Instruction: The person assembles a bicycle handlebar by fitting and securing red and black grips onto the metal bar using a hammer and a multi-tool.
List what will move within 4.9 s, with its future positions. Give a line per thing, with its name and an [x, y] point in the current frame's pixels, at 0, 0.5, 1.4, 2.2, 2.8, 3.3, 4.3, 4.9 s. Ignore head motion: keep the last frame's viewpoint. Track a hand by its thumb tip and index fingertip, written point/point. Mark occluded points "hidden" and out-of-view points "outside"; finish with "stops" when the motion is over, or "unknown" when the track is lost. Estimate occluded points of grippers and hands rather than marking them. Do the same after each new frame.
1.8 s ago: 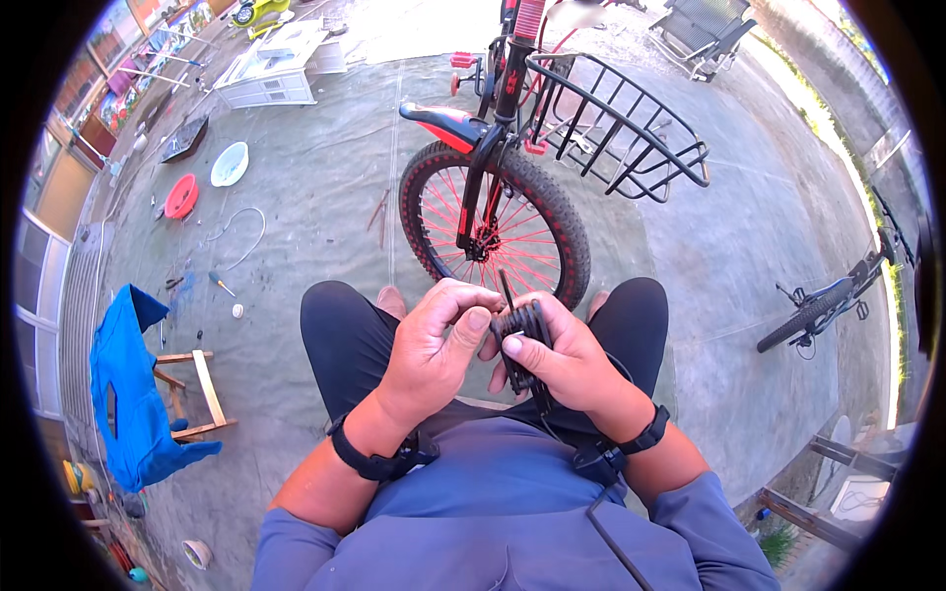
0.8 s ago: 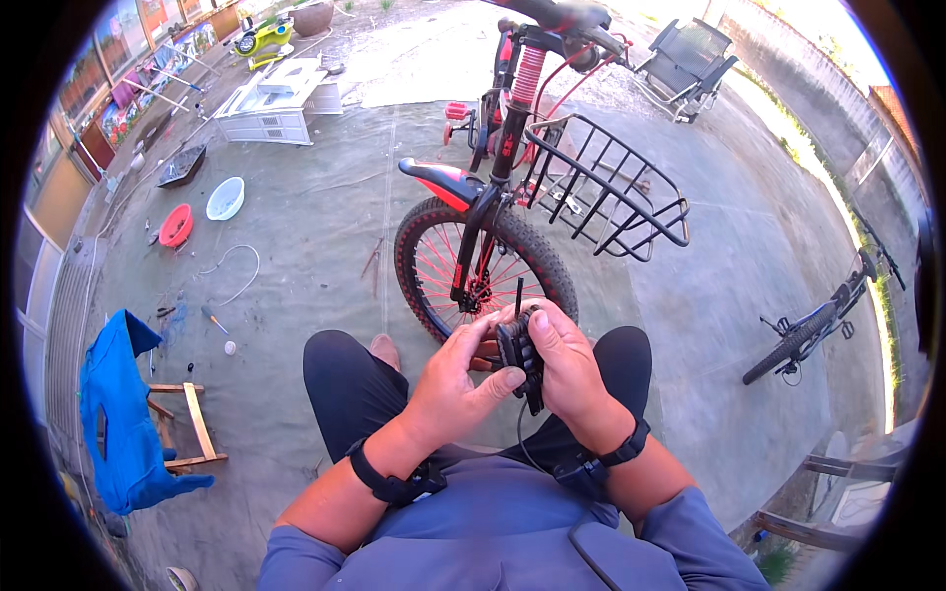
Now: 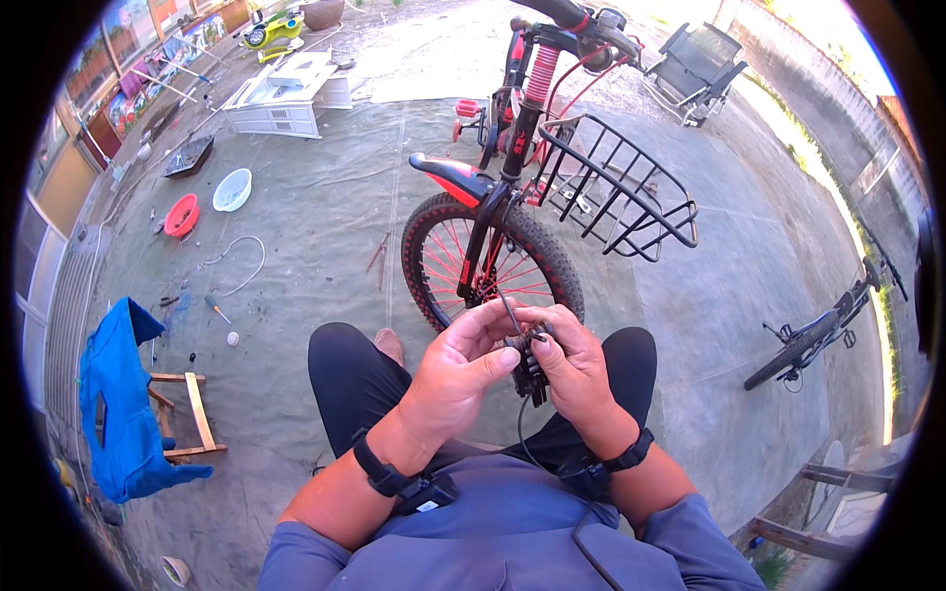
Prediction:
black folding multi-tool: [528, 363] [528, 383] [522, 391] [524, 403] [530, 401] [532, 372] [523, 358] [512, 331]
left hand: [512, 357]/[515, 302] [520, 365]/[521, 309] [515, 354]/[522, 326] [497, 332]/[501, 328] [502, 356]/[519, 349] [544, 405]/[536, 326] [533, 375]/[531, 338] [507, 347]/[504, 297]
right hand: [531, 340]/[519, 317] [524, 345]/[523, 344] [521, 341]/[514, 353] [516, 364]/[524, 355] [510, 384]/[503, 347] [525, 339]/[525, 316] [531, 314]/[523, 301] [525, 315]/[503, 282]

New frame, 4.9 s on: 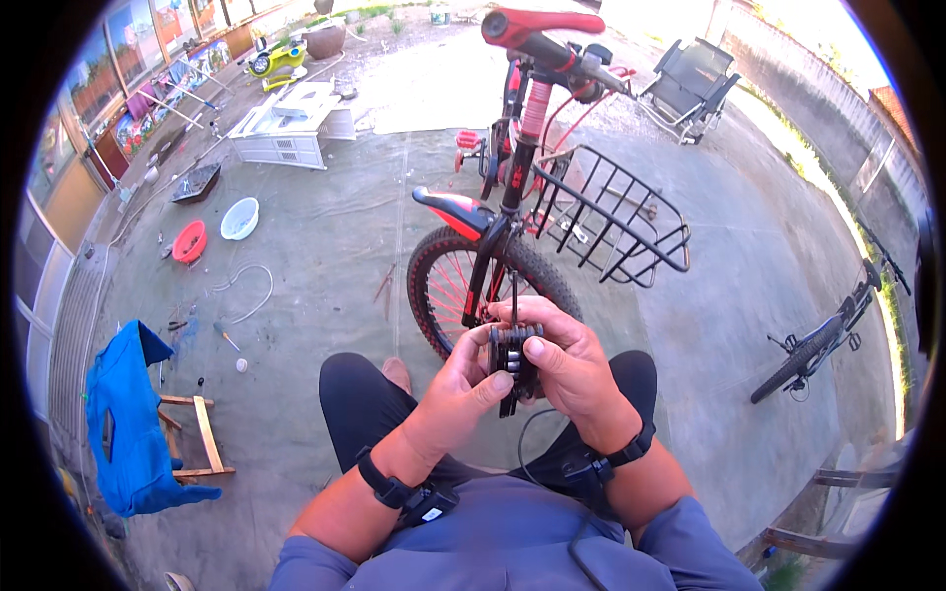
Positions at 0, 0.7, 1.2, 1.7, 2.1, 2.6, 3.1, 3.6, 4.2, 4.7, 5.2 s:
black folding multi-tool: [513, 359] [505, 198] [510, 171] [509, 168] [511, 169] [507, 174] [491, 165] [513, 168] [518, 174] [510, 165] [506, 162]
red and black handlebar grip with bar end: [532, 27] [532, 27] [543, 37] [548, 39] [552, 40] [557, 45] [566, 50] [572, 53] [582, 59] [569, 54] [567, 55]
left hand: [508, 374]/[505, 326] [472, 179]/[518, 172] [473, 159]/[520, 144] [464, 151]/[524, 136] [468, 147]/[538, 133] [486, 149]/[567, 141] [472, 138]/[549, 134] [467, 144]/[566, 136] [481, 134]/[542, 132] [545, 187]/[532, 133] [546, 181]/[540, 142]
right hand: [524, 344]/[503, 314] [610, 56]/[622, 8] [549, 50]/[529, 12] [554, 52]/[535, 14] [557, 54]/[538, 18] [563, 55]/[544, 19] [572, 61]/[555, 25] [578, 60]/[561, 29] [588, 63]/[573, 36] [570, 59]/[560, 30] [568, 57]/[558, 31]

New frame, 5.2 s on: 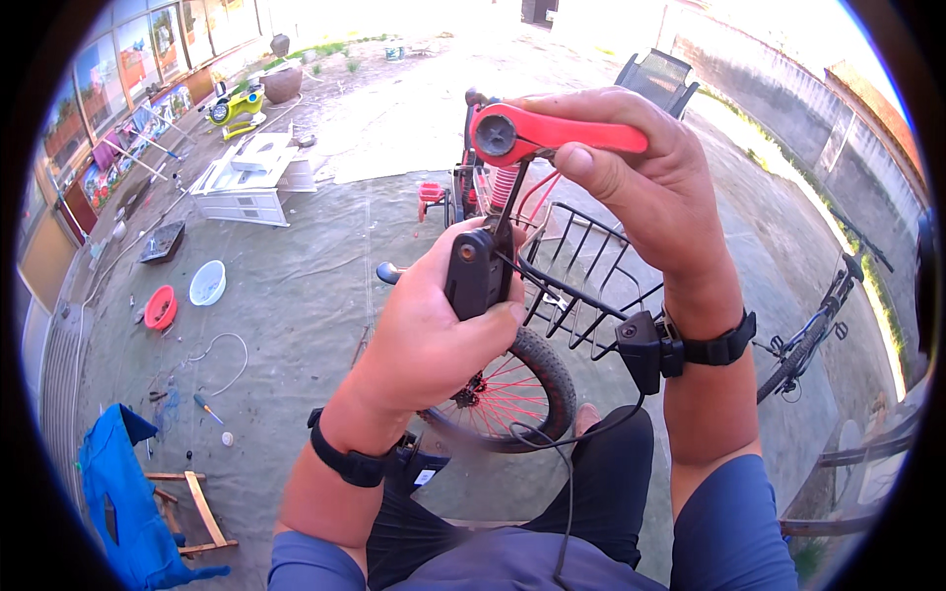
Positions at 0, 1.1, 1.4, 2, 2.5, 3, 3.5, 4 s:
black folding multi-tool: [477, 276] [518, 294] [527, 294] [523, 280] [528, 285] [521, 287] [521, 283] [520, 299]
red and black handlebar grip with bar end: [544, 134] [567, 149] [578, 147] [570, 143] [576, 146] [572, 145] [569, 144] [583, 149]
left hand: [526, 303]/[514, 242] [503, 310]/[578, 270] [545, 298]/[595, 247] [571, 287]/[499, 195] [564, 322]/[549, 222] [563, 300]/[514, 232] [550, 284]/[498, 221] [483, 237]/[532, 237]
right hand: [551, 154]/[535, 111] [601, 125]/[564, 122] [615, 129]/[577, 124] [602, 122]/[564, 117] [607, 125]/[566, 120] [602, 126]/[566, 119] [598, 122]/[563, 115] [615, 128]/[576, 121]

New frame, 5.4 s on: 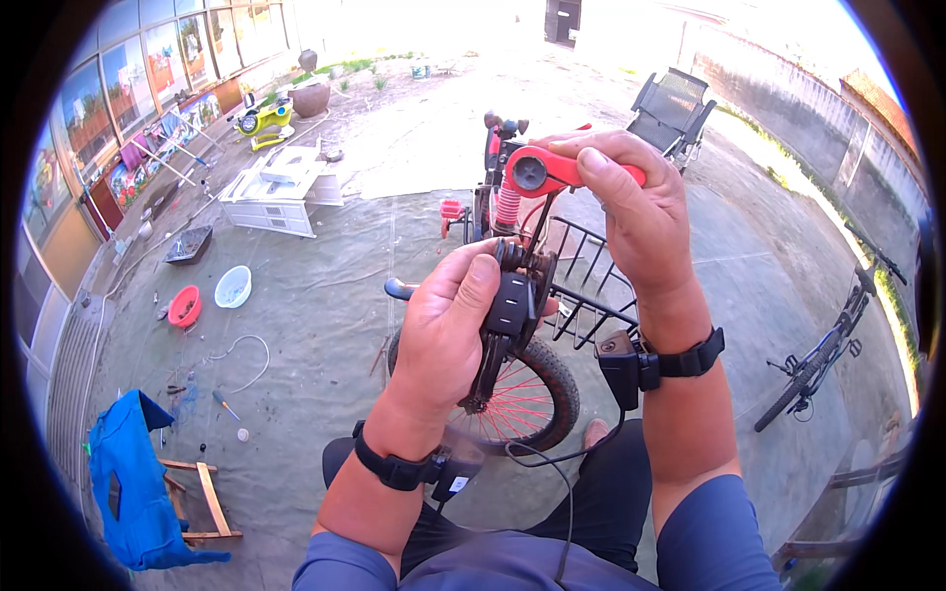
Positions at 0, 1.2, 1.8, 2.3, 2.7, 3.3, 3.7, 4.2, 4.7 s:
black folding multi-tool: [513, 303] [517, 304] [502, 303] [508, 303] [507, 302] [513, 306] [507, 301] [492, 301] [500, 307]
left hand: [478, 246]/[519, 244] [523, 297]/[510, 238] [463, 258]/[517, 228] [472, 287]/[495, 267] [464, 278]/[514, 294] [456, 284]/[524, 299] [477, 317]/[517, 299] [432, 294]/[510, 294] [443, 294]/[514, 302]
right hand: [585, 154]/[553, 148] [582, 152]/[554, 149] [560, 288]/[559, 243] [535, 288]/[529, 259] [535, 264]/[515, 224] [555, 252]/[520, 230] [522, 264]/[514, 246] [529, 280]/[504, 234] [499, 284]/[496, 235]

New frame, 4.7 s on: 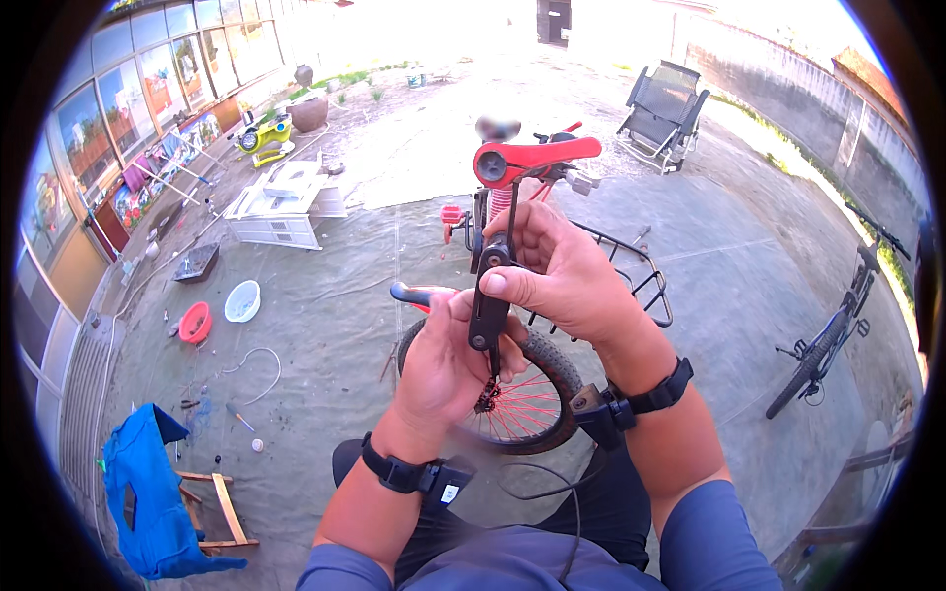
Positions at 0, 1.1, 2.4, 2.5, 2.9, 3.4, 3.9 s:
black folding multi-tool: [491, 300] [514, 301] [509, 308] [510, 304] [494, 337] [559, 244] [556, 245]
left hand: [437, 292]/[506, 295] [452, 294]/[512, 314] [492, 196]/[515, 141] [490, 193]/[512, 139] [483, 190]/[497, 136] [506, 190]/[507, 139] [504, 190]/[500, 142]
right hand: [485, 277]/[483, 233] [491, 272]/[501, 239] [479, 268]/[496, 262] [483, 270]/[502, 259] [461, 323]/[482, 304] [532, 228]/[561, 208] [530, 229]/[556, 211]

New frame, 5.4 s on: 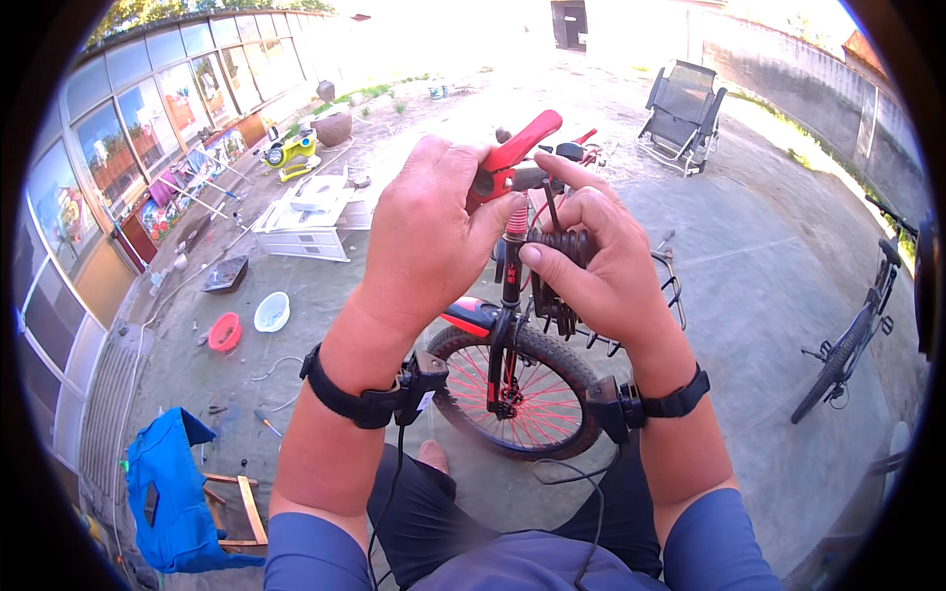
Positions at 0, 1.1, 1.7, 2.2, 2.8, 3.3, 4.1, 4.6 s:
black folding multi-tool: [559, 275] [563, 270] [542, 310] [537, 302] [529, 305] [526, 298] [539, 291] [563, 296]
left hand: [504, 199]/[487, 151] [498, 242]/[464, 190] [543, 311]/[546, 280] [534, 295]/[541, 274] [487, 288]/[536, 302] [503, 296]/[546, 284] [517, 302]/[551, 275] [524, 287]/[581, 284]
right hand: [532, 250]/[563, 229] [539, 239]/[566, 223] [507, 270]/[523, 268] [505, 251]/[515, 252] [547, 213]/[525, 228] [523, 252]/[511, 236] [574, 261]/[535, 222] [566, 265]/[548, 222]

